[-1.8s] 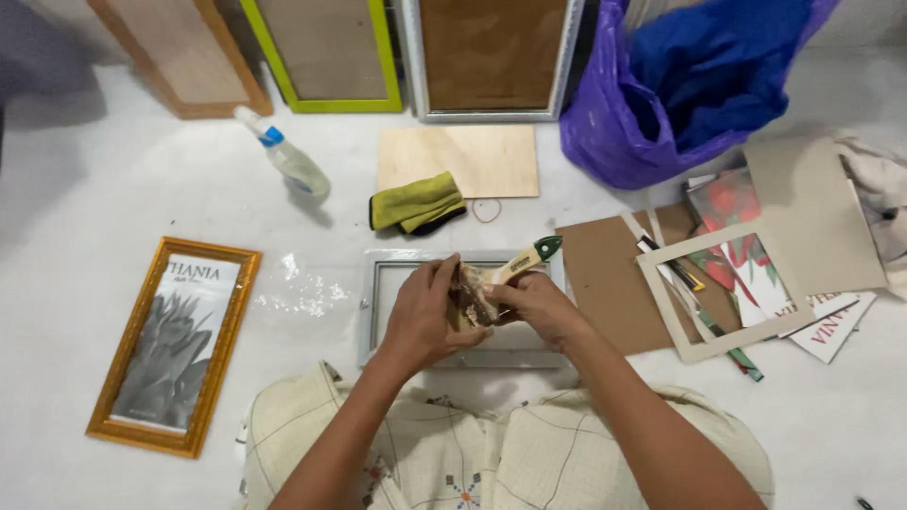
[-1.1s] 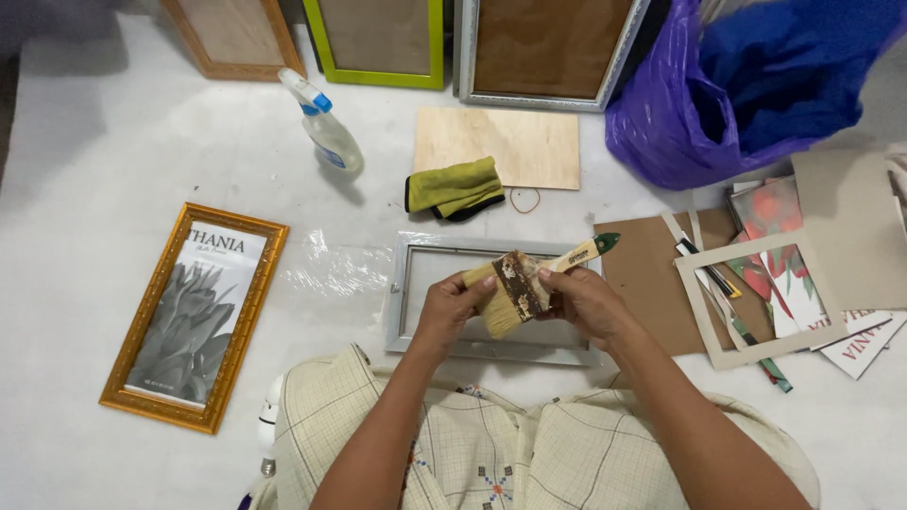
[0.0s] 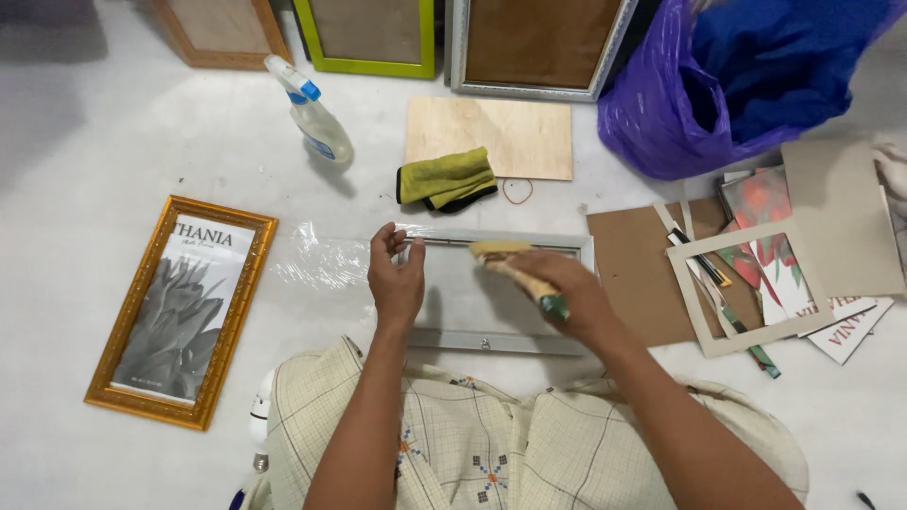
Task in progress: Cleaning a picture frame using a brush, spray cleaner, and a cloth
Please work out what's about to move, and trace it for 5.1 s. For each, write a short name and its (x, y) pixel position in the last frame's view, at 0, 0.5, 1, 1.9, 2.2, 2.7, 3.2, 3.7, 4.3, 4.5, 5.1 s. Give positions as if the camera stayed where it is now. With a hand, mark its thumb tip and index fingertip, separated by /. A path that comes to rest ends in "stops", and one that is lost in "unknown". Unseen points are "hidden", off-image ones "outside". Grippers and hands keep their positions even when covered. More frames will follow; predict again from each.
wide paintbrush with green-tipped handle: (516, 271) (586, 252) (572, 257) (591, 297) (552, 296) (511, 292) (443, 294) (427, 250) (425, 278) (431, 255) (438, 266)
left hand: (422, 241)/(394, 227) (424, 244)/(399, 232) (426, 245)/(401, 232) (424, 243)/(401, 230) (423, 241)/(397, 227) (332, 224)/(314, 221) (349, 221)/(338, 222) (351, 218)/(341, 220) stops
right hand: (520, 282)/(511, 264) (597, 267)/(581, 243) (569, 258)/(572, 244) (569, 293)/(601, 308) (537, 303)/(545, 293) (509, 311)/(506, 290) (436, 295)/(436, 275) (419, 251)/(423, 235) (417, 264)/(422, 255) (427, 255)/(431, 241) (438, 267)/(450, 249)

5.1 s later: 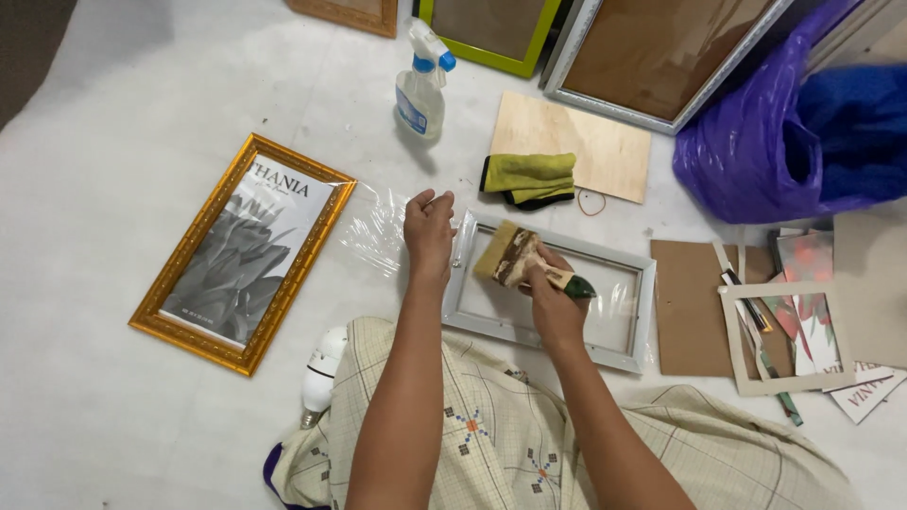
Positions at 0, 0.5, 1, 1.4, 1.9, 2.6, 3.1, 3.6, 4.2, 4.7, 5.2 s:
wide paintbrush with green-tipped handle: (524, 261) (531, 235) (521, 262) (514, 287) (656, 311) (653, 276) (603, 310) (644, 264) (581, 278) (559, 282) (552, 283)
left hand: (451, 195)/(432, 195) (451, 196)/(431, 195) (453, 195)/(433, 195) (455, 197)/(432, 196) (457, 204)/(419, 201) (466, 209)/(427, 207) (468, 209)/(430, 206) (470, 210)/(440, 206) (470, 210)/(449, 205) stops
right hand: (529, 261)/(536, 247) (536, 235)/(548, 219) (527, 261)/(539, 251) (514, 292)/(515, 275) (663, 312)/(663, 312) (657, 286)/(651, 272) (608, 312)/(606, 296) (648, 278)/(644, 261) (589, 287)/(587, 289) (563, 314)/(546, 287) (559, 314)/(539, 294)

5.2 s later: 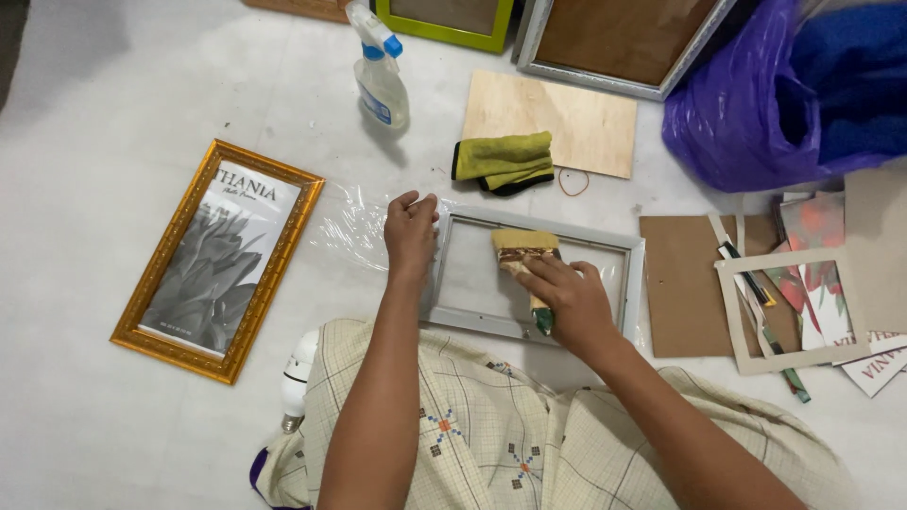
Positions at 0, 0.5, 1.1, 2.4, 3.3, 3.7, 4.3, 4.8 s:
wide paintbrush with green-tipped handle: (530, 266) (579, 265) (488, 252) (659, 289) (618, 300) (604, 298) (530, 275) (509, 250)
right hand: (540, 297)/(517, 278) (576, 303)/(559, 279) (502, 296)/(477, 255) (649, 277)/(672, 290) (620, 305)/(622, 283) (602, 299)/(602, 291) (523, 289)/(527, 277) (501, 236)/(512, 229)

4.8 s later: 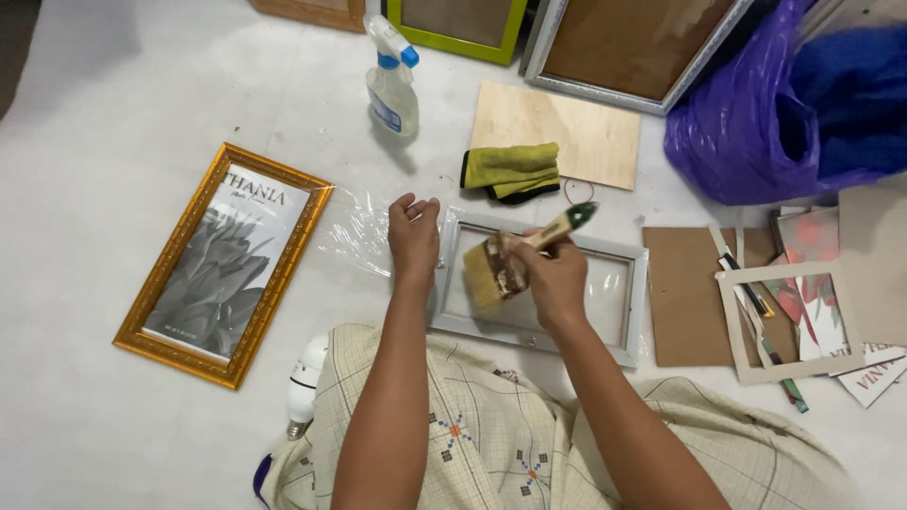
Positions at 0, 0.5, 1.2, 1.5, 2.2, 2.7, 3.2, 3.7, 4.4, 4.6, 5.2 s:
wide paintbrush with green-tipped handle: (514, 259) (494, 270) (500, 258) (563, 266) (670, 274) (636, 306) (670, 266) (615, 300) (629, 268) (614, 270) (568, 318)
left hand: (437, 203)/(411, 199) (440, 204)/(415, 200) (442, 203)/(417, 199) (444, 203)/(419, 198) (444, 209)/(427, 204) (445, 213)/(426, 209) (448, 214)/(431, 210) (604, 324)/(587, 318) (620, 282)/(595, 273) (603, 278)/(582, 271) (571, 324)/(552, 314)
right hand: (508, 245)/(518, 239) (493, 250)/(503, 253) (506, 252)/(514, 240) (571, 263)/(579, 258) (669, 275)/(682, 282) (640, 305)/(641, 294) (659, 269)/(672, 261) (622, 317)/(646, 278) (669, 315)/(660, 292) (675, 299)/(667, 284) (599, 352)/(594, 303)

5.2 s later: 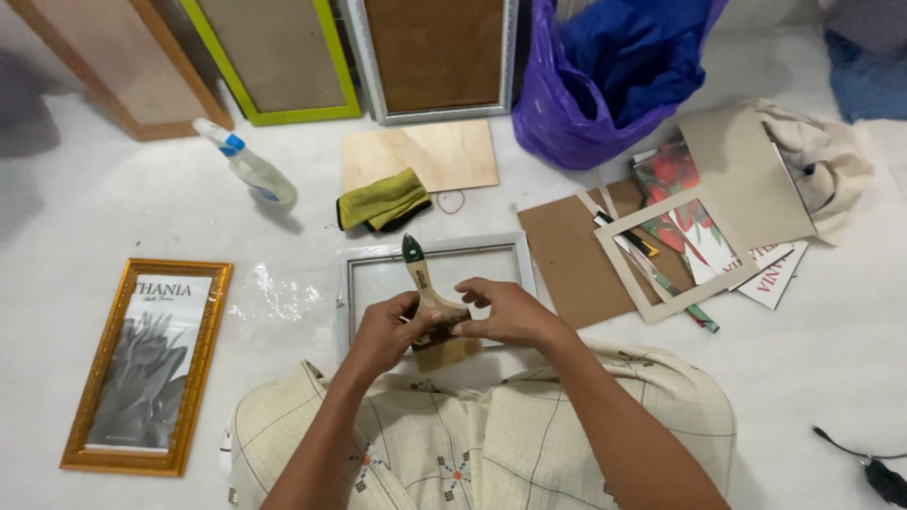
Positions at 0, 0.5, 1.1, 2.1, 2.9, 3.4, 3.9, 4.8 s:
wide paintbrush with green-tipped handle: (435, 312) (491, 242) (505, 263) (458, 288) (361, 290) (380, 304) (392, 242) (375, 272)
left hand: (437, 315)/(428, 312) (311, 268)/(290, 263) (305, 258)/(293, 259) (320, 264)/(305, 263) (310, 259)/(296, 261) stops
right hand: (462, 333)/(458, 291) (473, 263)/(484, 248) (497, 275)/(516, 287) (447, 297)/(453, 276) (356, 306)/(352, 289) (375, 323)/(372, 307) (380, 242)/(376, 223) (359, 271)/(372, 265)

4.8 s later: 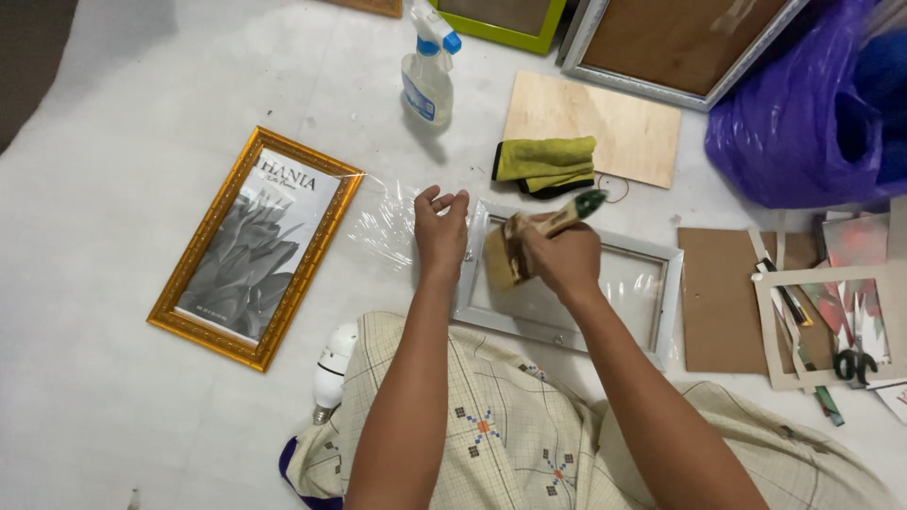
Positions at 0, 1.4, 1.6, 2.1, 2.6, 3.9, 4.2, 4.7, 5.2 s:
wide paintbrush with green-tipped handle: (530, 238) (579, 256) (527, 254) (649, 293) (577, 292) (629, 273) (666, 220) (679, 201) (673, 197)
left hand: (463, 196)/(435, 192) (488, 203)/(465, 195) (478, 199)/(458, 195) (488, 199)/(469, 195) (481, 198)/(464, 196) (487, 194)/(472, 197) (484, 194)/(468, 197) (491, 196)/(474, 202) (492, 194)/(474, 197)
right hand: (517, 231)/(524, 228) (566, 254)/(577, 241) (516, 247)/(518, 232) (633, 297)/(639, 312) (571, 284)/(575, 268) (614, 265)/(623, 258) (656, 230)/(659, 202) (643, 203)/(648, 195) (595, 175)/(603, 135)

